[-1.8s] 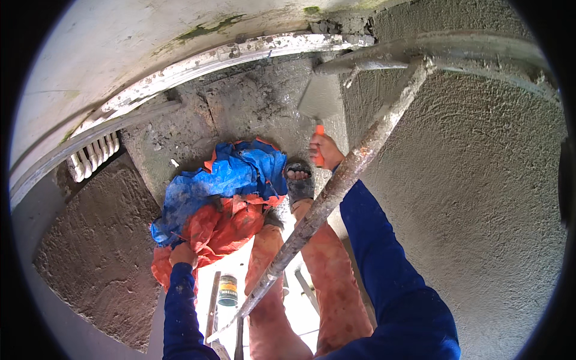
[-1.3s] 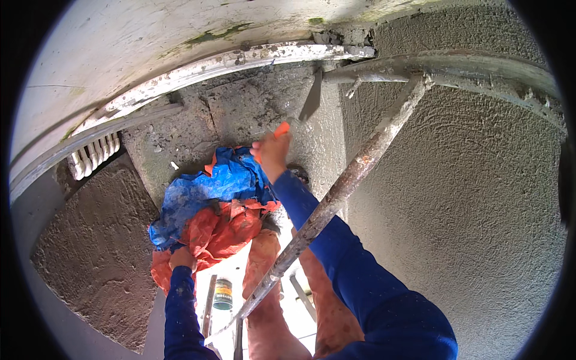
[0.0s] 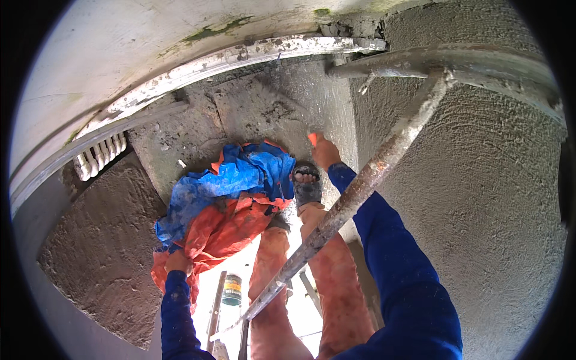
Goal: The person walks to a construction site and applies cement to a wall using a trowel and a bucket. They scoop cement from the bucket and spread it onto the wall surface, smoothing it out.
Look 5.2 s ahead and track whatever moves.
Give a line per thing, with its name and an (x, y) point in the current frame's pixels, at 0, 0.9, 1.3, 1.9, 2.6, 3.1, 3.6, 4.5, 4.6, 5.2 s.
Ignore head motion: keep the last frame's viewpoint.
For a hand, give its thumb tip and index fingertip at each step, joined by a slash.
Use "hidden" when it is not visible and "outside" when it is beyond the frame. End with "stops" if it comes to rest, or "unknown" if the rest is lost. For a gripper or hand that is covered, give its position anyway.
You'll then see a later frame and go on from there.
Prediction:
trowel with orange handle: (301, 117) (358, 212) (388, 340) (360, 72) (353, 28) (336, 47) (342, 26) (317, 44) (310, 45) (312, 32)
blue and orange tarp: (223, 204) (215, 216) (217, 224) (206, 227) (202, 228) (202, 228) (201, 227) (206, 226) (202, 228) (205, 224)
left hand: (190, 259)/(183, 258) (192, 274)/(186, 271) (212, 276)/(206, 271) (215, 276)/(203, 270) (212, 280)/(204, 273) (213, 282)/(204, 276) (219, 282)/(208, 275) (212, 281)/(202, 276) (210, 283)/(201, 278) (219, 276)/(205, 271)
right hand: (315, 149)/(318, 138) (351, 252)/(353, 252) outside (286, 88)/(290, 92) (344, 23)/(340, 23) (300, 55)/(298, 57) (351, 26)/(335, 19) (281, 26)/(272, 22) (278, 28)/(268, 23) (281, 19)/(268, 9)

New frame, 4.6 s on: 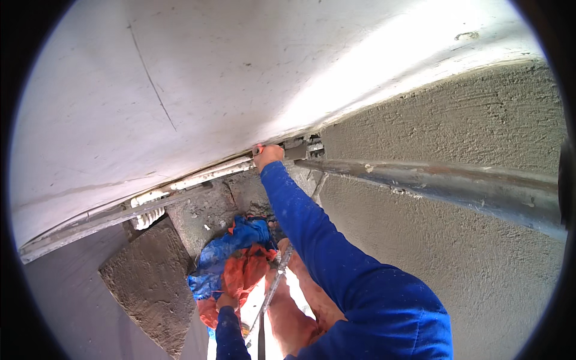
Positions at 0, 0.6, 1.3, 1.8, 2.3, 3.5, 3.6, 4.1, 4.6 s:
trowel with orange handle: (289, 152) (289, 151) (286, 154) (298, 164) (309, 146) (302, 150) (303, 153) (299, 166) (304, 153)
left hand: (236, 297)/(228, 296) (244, 289)/(232, 289) (245, 293)/(235, 294) (248, 290)/(236, 290) (240, 280)/(237, 279) (246, 283)/(244, 279) (246, 283)/(243, 280) (243, 288)/(240, 285) (241, 286)/(239, 282)
right hand: (272, 143)/(267, 141) (275, 145)/(269, 140) (271, 151)/(269, 152) (306, 190)/(311, 186) (315, 165)/(316, 160) (299, 174)/(306, 170) (297, 178)/(302, 178) (288, 191)/(295, 190) (289, 175)/(295, 175)

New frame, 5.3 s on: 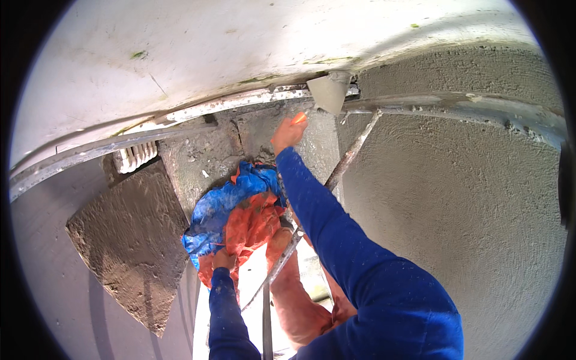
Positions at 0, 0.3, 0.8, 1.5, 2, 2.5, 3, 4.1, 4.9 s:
trowel with orange handle: (324, 100) (301, 152) (310, 142) (291, 98) (301, 99) (335, 90) (329, 87) (336, 95) (320, 86)
right hand: (289, 118)/(298, 119) (269, 180)/(274, 180) (284, 183)/(292, 183) (278, 123)/(279, 124) (290, 121)/(288, 122) (323, 115)/(323, 114) (314, 110)/(317, 110) (320, 130)/(322, 130) (303, 112)/(304, 114)

